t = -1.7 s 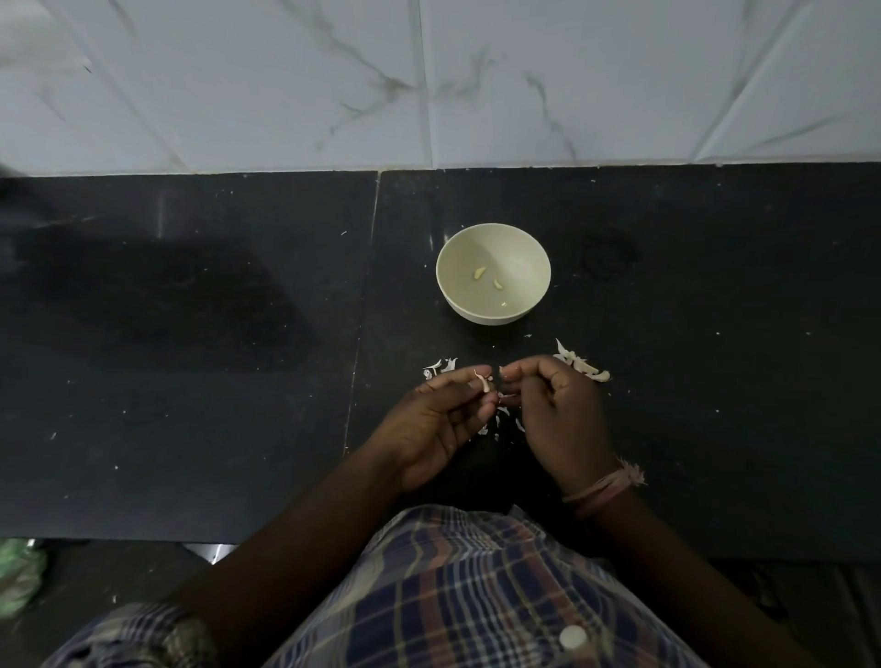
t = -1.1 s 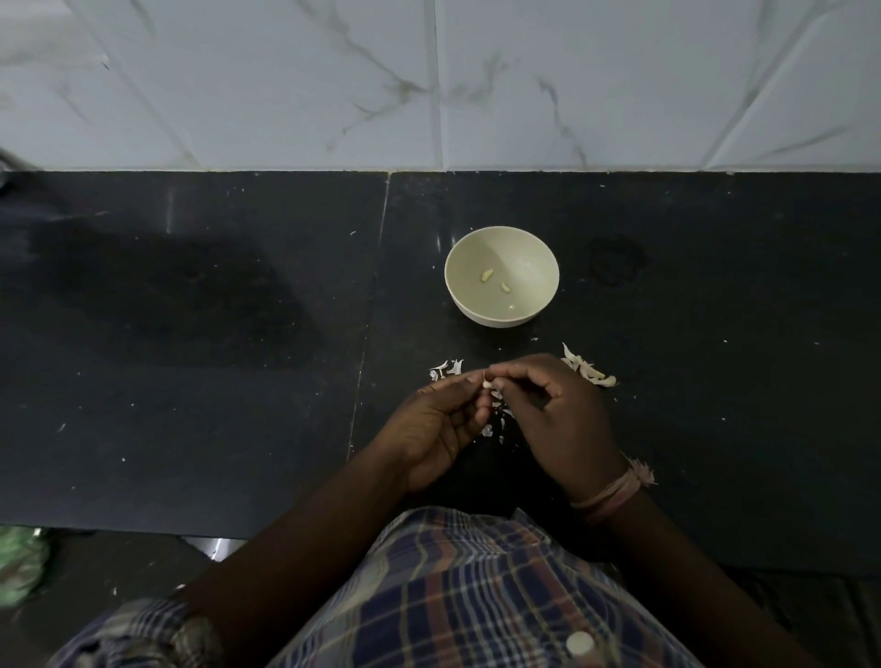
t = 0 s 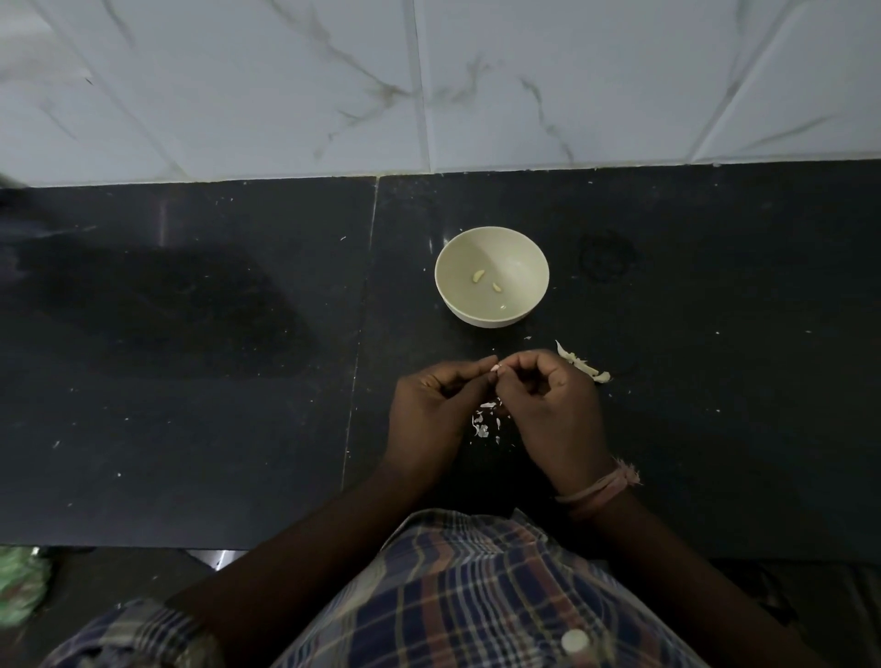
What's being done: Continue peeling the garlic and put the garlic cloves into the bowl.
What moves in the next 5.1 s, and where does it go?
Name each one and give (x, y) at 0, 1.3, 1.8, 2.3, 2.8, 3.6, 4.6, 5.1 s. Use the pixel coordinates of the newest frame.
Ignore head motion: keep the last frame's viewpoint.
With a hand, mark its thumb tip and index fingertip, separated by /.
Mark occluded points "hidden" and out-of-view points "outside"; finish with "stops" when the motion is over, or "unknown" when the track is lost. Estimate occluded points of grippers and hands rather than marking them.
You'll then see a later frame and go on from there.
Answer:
small garlic clove: (494, 369) (492, 379) (494, 380) (491, 372) (467, 362) (474, 364) (482, 377) (477, 368)
left hand: (491, 378)/(493, 361) (489, 382)/(500, 366) (486, 383)/(499, 370) (479, 378)/(490, 367) (464, 370)/(473, 361) (474, 373)/(475, 358) (477, 384)/(481, 369) (474, 377)/(487, 364)
right hand: (500, 373)/(501, 371) (500, 383)/(496, 381) (498, 387)/(499, 390) (499, 378)/(489, 379) (509, 379)/(502, 385) (501, 375)/(490, 373) (494, 374)/(486, 385) (500, 368)/(489, 376)

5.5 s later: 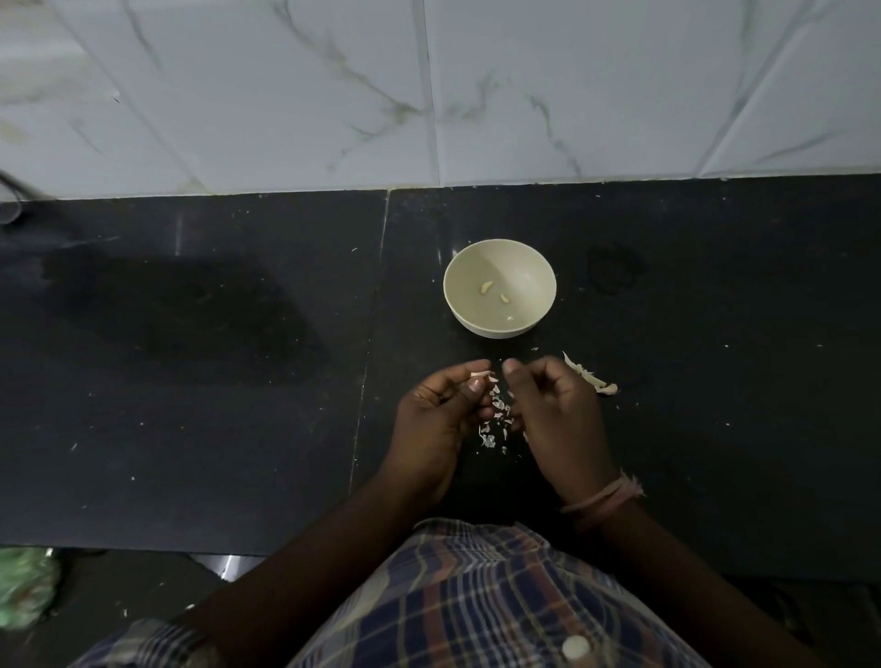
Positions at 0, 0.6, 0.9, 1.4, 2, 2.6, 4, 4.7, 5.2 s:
right hand: (511, 362)/(517, 389) (502, 377)/(493, 375) (488, 386)/(486, 353) (515, 376)/(504, 364) (498, 383)/(492, 384) (496, 381)/(488, 383) (510, 372)/(499, 376) (511, 385)/(509, 378) (502, 376)/(498, 373)

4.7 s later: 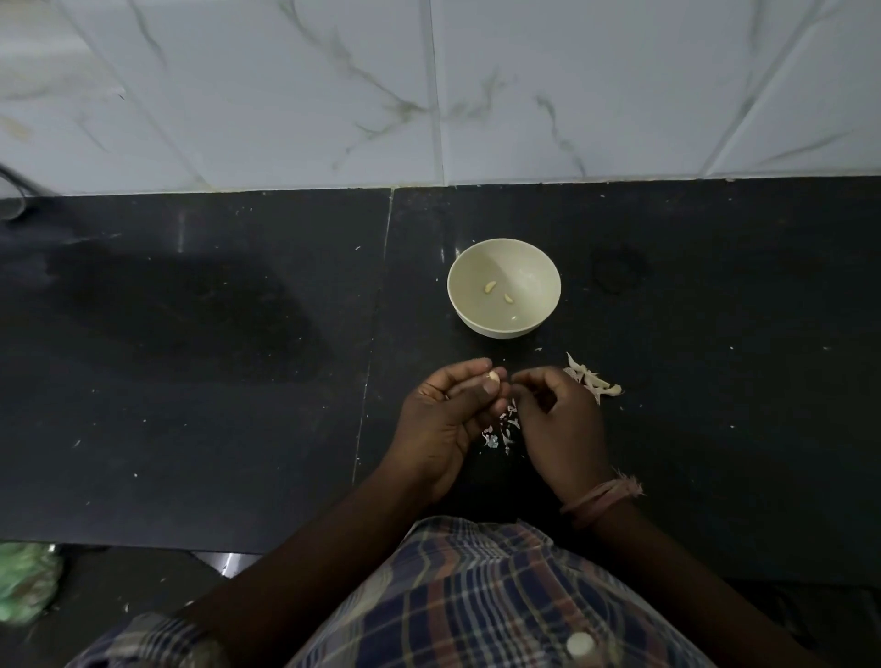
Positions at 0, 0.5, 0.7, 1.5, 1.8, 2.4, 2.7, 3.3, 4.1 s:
right hand: (515, 386)/(513, 379) (506, 377)/(502, 374) (503, 378)/(501, 375) (507, 370)/(500, 380) (508, 370)/(501, 378) (511, 368)/(502, 378) (511, 369)/(502, 378) (537, 403)/(520, 405) (516, 383)/(518, 382)

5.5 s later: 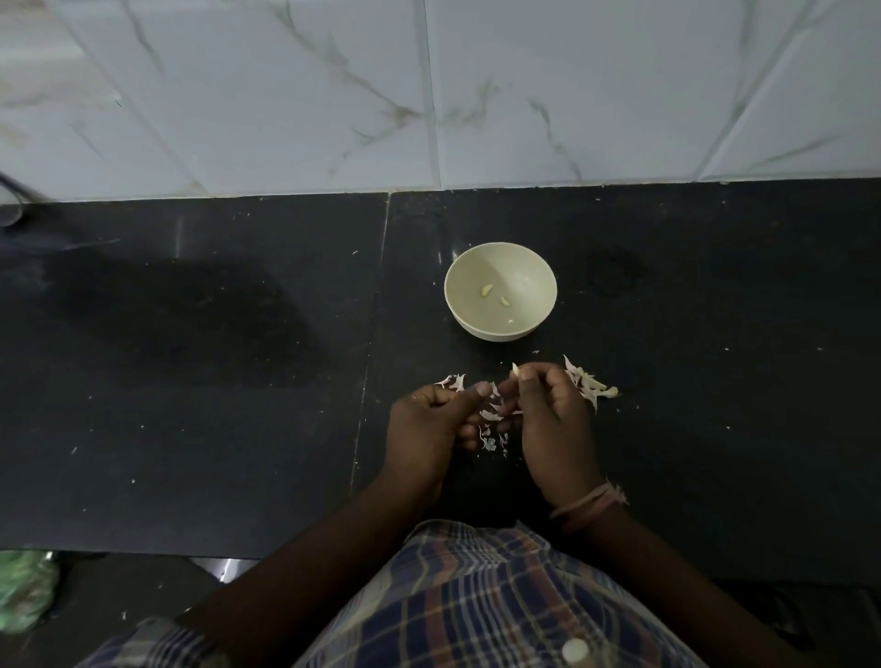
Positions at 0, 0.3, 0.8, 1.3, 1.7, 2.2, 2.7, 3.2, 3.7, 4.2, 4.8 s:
small garlic clove: (515, 370) (496, 383) (494, 378) (489, 376) (493, 380) (498, 371) (498, 373) (493, 385) (493, 383) (491, 374) (493, 367)
left hand: (484, 390)/(472, 409) (487, 395)/(495, 381) (485, 391)/(498, 385) (484, 382)/(492, 384) (485, 387)/(493, 386) (480, 377)/(494, 381) (464, 381)/(479, 386) (482, 383)/(490, 384) (483, 386)/(492, 384) (481, 381)/(490, 376) (483, 377)/(493, 369)
right hand: (523, 372)/(513, 375) (506, 386)/(504, 377) (506, 379)/(503, 373) (500, 380)/(497, 370) (504, 378)/(500, 363) (506, 374)/(500, 365) (503, 381)/(497, 368) (496, 390)/(494, 379) (496, 390)/(497, 378) (498, 386)/(497, 374) (498, 377)/(501, 373)

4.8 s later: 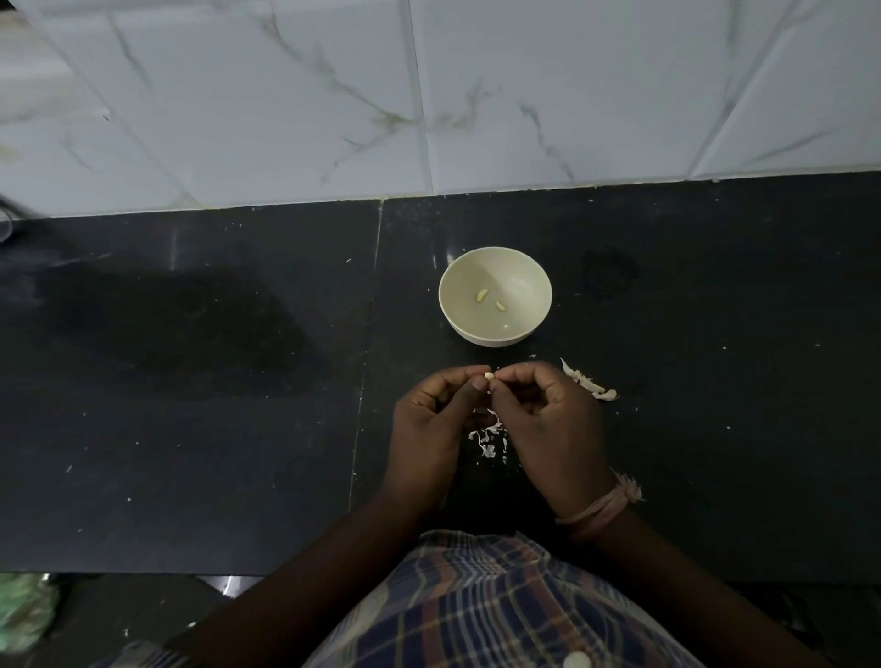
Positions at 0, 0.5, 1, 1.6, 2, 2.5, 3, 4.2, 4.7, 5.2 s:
small garlic clove: (489, 375) (486, 375) (491, 382) (484, 380) (487, 379) (487, 378) (491, 375) (500, 303) stops
left hand: (480, 385)/(489, 376) (478, 385)/(486, 375) (481, 390)/(492, 380) (477, 389)/(491, 378) (479, 392)/(494, 378) (479, 388)/(496, 378) (487, 385)/(499, 375) (492, 333)/(490, 325) (485, 357)/(493, 349) (507, 389)/(518, 381)
right hand: (495, 385)/(497, 380) (497, 380)/(494, 378) (496, 389)/(501, 391) (495, 382)/(496, 382) (487, 386)/(492, 390) (482, 376)/(490, 387) (496, 374)/(496, 388) (519, 372)/(504, 375) (483, 412)/(485, 407) (566, 386)/(570, 393)

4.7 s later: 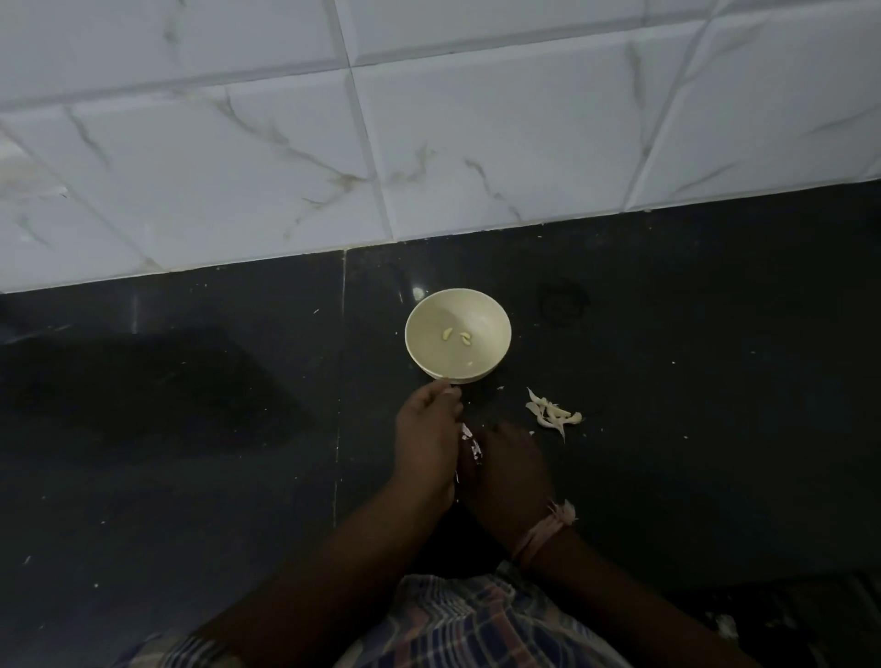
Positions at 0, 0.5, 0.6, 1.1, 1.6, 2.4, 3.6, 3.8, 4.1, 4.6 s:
garlic clove with a long tip: hidden hidden hidden hidden (486, 416) (466, 400) (465, 407) (463, 413) (447, 409) (453, 414)
left hand: (453, 395)/(460, 386) (477, 424)/(488, 414) (480, 427)/(490, 419) (490, 435)/(499, 425) (478, 414)/(493, 405) (463, 406)/(464, 394) (464, 416)/(469, 401) (468, 422)/(467, 405) (447, 418)/(448, 402) (449, 428)/(448, 408)
right hand: (456, 449)/(458, 444) (534, 414)/(539, 419) (530, 408)/(537, 419) (540, 437)/(541, 427) (490, 408)/(491, 404) (472, 401)/(467, 401) (473, 406)/(466, 418) (473, 412)/(466, 423) (488, 417)/(495, 428) (477, 406)/(478, 411)

